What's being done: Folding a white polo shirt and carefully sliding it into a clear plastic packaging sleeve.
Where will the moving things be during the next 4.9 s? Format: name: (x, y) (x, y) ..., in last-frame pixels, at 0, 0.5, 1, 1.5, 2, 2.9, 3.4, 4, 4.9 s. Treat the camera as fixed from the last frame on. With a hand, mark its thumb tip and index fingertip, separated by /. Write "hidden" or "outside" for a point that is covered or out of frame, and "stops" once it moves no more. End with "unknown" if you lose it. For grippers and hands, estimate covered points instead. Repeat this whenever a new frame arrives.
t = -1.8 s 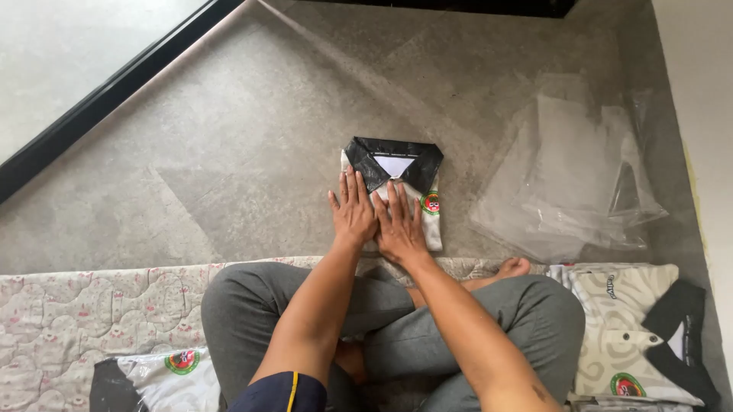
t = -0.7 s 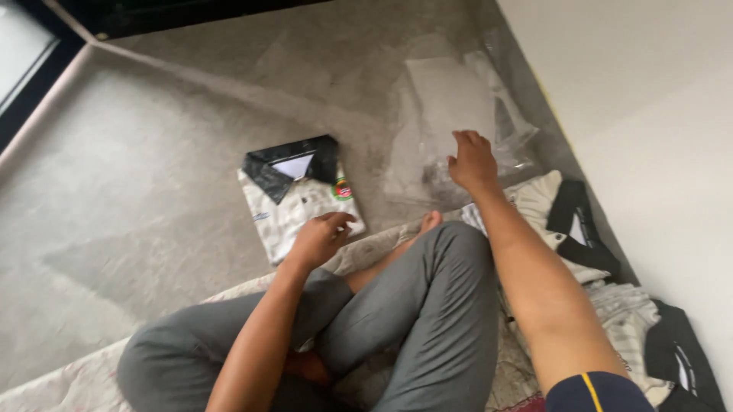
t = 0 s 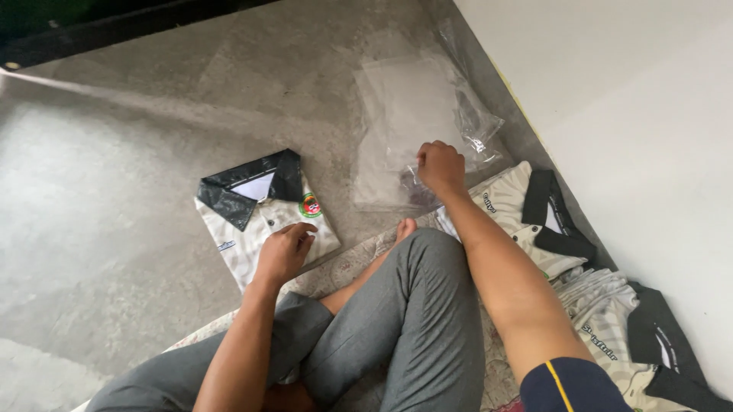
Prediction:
clear plastic packaging sleeve: (418, 126) (333, 159) (275, 211) (252, 219) (259, 224) (259, 225) (259, 229) (220, 243) (200, 258)
left hand: (309, 241)/(314, 233) (274, 264)/(259, 233) (256, 260)/(243, 251) (218, 257)/(218, 254) (224, 249)/(208, 246) (228, 256)/(232, 252) (255, 266)/(254, 260) (259, 270)/(256, 261) (231, 273)/(219, 251)
right hand: (422, 163)/(421, 161) (290, 191)/(292, 185) (256, 248)/(262, 238) (268, 232)/(267, 216) (241, 297)/(238, 250) (265, 235)/(266, 234) (249, 243)/(252, 240) (231, 267)/(229, 269) (262, 275)/(244, 246)

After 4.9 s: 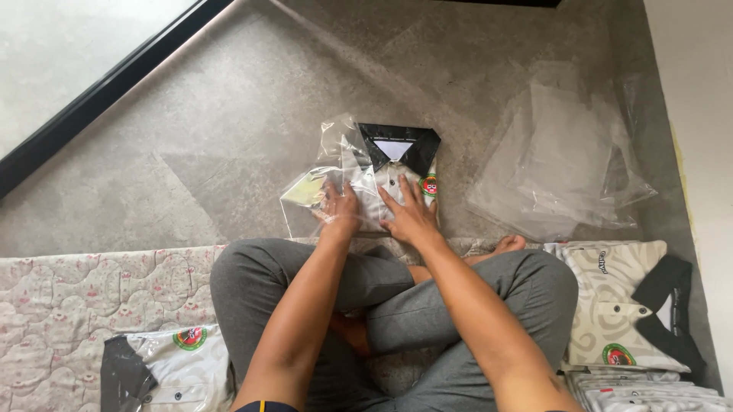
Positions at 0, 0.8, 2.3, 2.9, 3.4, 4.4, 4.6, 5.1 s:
folded white polo shirt with black collar: (392, 179) (428, 165) (411, 163) (416, 171) (414, 174) (411, 168) (409, 166) (403, 170)
clear plastic packaging sleeve: (332, 183) (326, 178) (314, 176) (308, 175) (295, 172) (295, 163) stops
left hand: (350, 208)/(348, 185) (350, 216)/(355, 200) (364, 207)/(356, 181) (365, 213)/(351, 201) (361, 203)/(340, 189) (391, 197)/(377, 195) stops
right hand: (383, 221)/(380, 189) (395, 213)/(404, 182) (408, 189)/(404, 162) (397, 205)/(411, 175) (396, 211)/(401, 179) (403, 185)/(417, 165) (402, 185)/(414, 167) (426, 170)/(434, 155)

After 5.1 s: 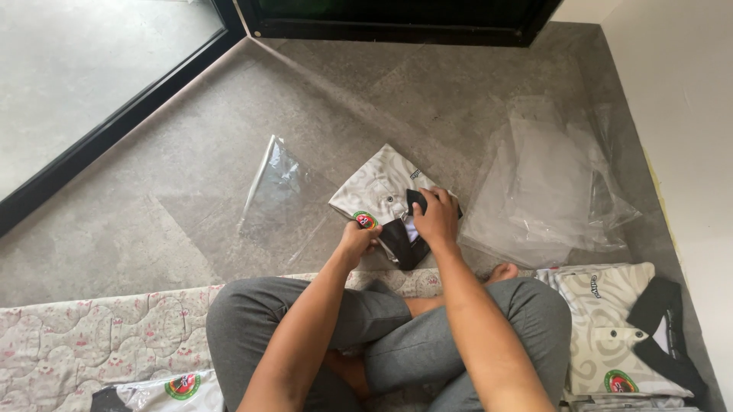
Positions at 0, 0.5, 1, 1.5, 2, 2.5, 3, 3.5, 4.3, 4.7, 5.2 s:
folded white polo shirt with black collar: (393, 205) (377, 213) (378, 215) (378, 217) (379, 219) (381, 219) (382, 221) (384, 222) (385, 226) stops
left hand: (380, 227)/(372, 228) (348, 213)/(338, 213) (359, 229)/(339, 218) (359, 226)/(339, 210) (367, 223)/(349, 203) (380, 219)/(360, 202) (380, 219)/(368, 201) (381, 217)/(371, 204) (380, 213)/(375, 206) (391, 220)/(381, 201) (390, 220)/(380, 202)
right hand: (415, 205)/(421, 190) (411, 216)/(429, 206) (407, 224)/(427, 208) (403, 224)/(421, 210) (396, 226)/(415, 205) (387, 225)/(400, 204) (387, 226)/(386, 209) (388, 227)/(382, 219) (387, 230)/(385, 222) (392, 228)/(396, 220) (391, 226)/(397, 219)

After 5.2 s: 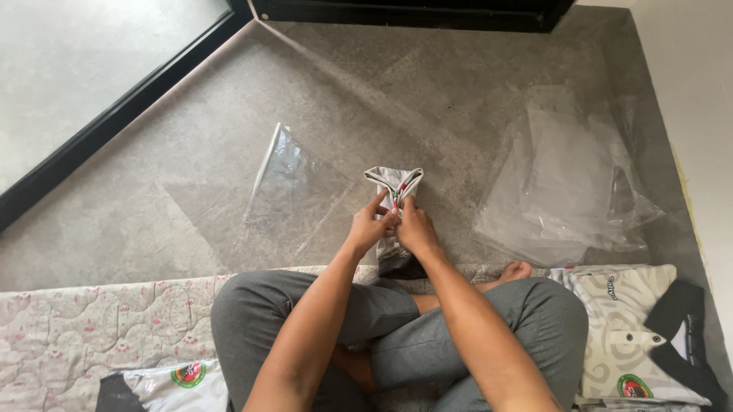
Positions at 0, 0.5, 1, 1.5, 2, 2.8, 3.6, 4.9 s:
folded white polo shirt with black collar: (396, 220) (416, 214) (420, 233) (404, 240) (392, 240) (391, 229) (404, 228) (410, 219)
clear plastic packaging sleeve: (294, 192) (291, 191) (335, 187) (344, 184) (351, 173) (371, 165) (398, 176) (422, 192)
left hand: (397, 211)/(387, 192) (321, 220)/(311, 198) (355, 213)/(355, 205) (359, 206)/(360, 203) (350, 198)/(355, 180) (368, 176)/(368, 174) (406, 214)/(416, 213) (378, 179)/(398, 199)
right hand: (398, 217)/(404, 210) (411, 203)/(422, 197) (414, 223)/(425, 217) (399, 235)/(407, 226) (389, 241)/(396, 231) (386, 233)/(393, 223) (405, 222)/(408, 220) (407, 206)/(418, 201)

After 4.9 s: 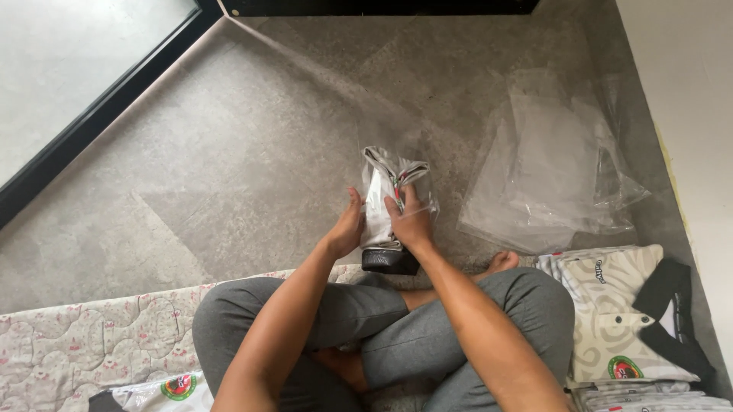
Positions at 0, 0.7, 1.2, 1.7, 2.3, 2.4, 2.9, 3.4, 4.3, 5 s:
folded white polo shirt with black collar: (389, 212) (387, 214) (395, 213) (404, 214) (405, 213) (408, 209) (415, 207) (417, 206) (384, 209) (391, 214)
clear plastic packaging sleeve: (395, 185) (398, 185) (407, 192) (415, 197) (411, 201) (411, 200) (417, 203) (421, 207) (397, 211) (388, 214)
left hand: (350, 174)/(376, 192) (346, 184)/(383, 202) (357, 183)/(380, 205) (378, 197)/(374, 205) (387, 211)/(373, 206) (390, 211)/(375, 207) (399, 220)/(379, 208) (393, 211)/(387, 215) (333, 182)/(375, 190) (335, 184)/(357, 194)
right hand: (386, 200)/(397, 194) (388, 196)/(396, 194) (391, 197)/(401, 195) (402, 212)/(412, 196) (399, 199)/(412, 194) (397, 197)/(413, 191) (411, 189)/(422, 189) (415, 187)/(426, 186) (386, 192)/(391, 191) (386, 204)/(395, 198)

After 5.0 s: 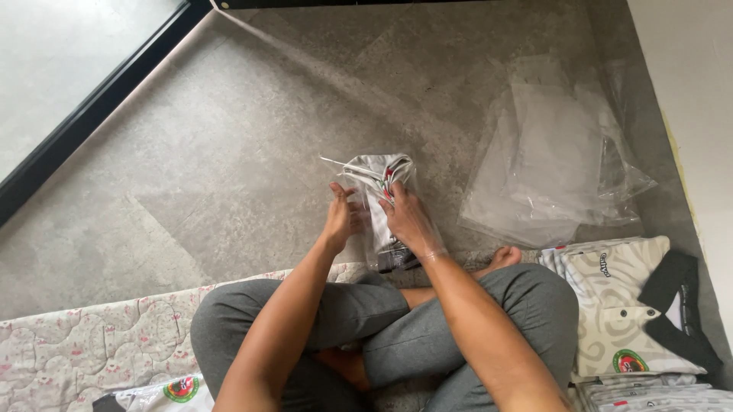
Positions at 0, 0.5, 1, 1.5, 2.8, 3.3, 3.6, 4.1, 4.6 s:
clear plastic packaging sleeve: (384, 211) (388, 208) (389, 204) (386, 204) (387, 202) (389, 200) (387, 199) (381, 198) (380, 196)
left hand: (329, 181)/(352, 190) (363, 186)/(346, 187) (360, 202)/(359, 204) (368, 195)/(360, 202) (357, 198)/(345, 198) (357, 198)/(345, 198) (358, 198)/(344, 196) (371, 193)/(341, 195) (358, 185)/(338, 195)
right hand: (381, 200)/(390, 194) (385, 195)/(394, 191) (384, 198)/(396, 189) (375, 195)/(389, 188) (386, 193)/(404, 167) (407, 190)/(392, 166) (402, 190)/(395, 163) (394, 184)/(390, 159) (364, 199)/(361, 180)

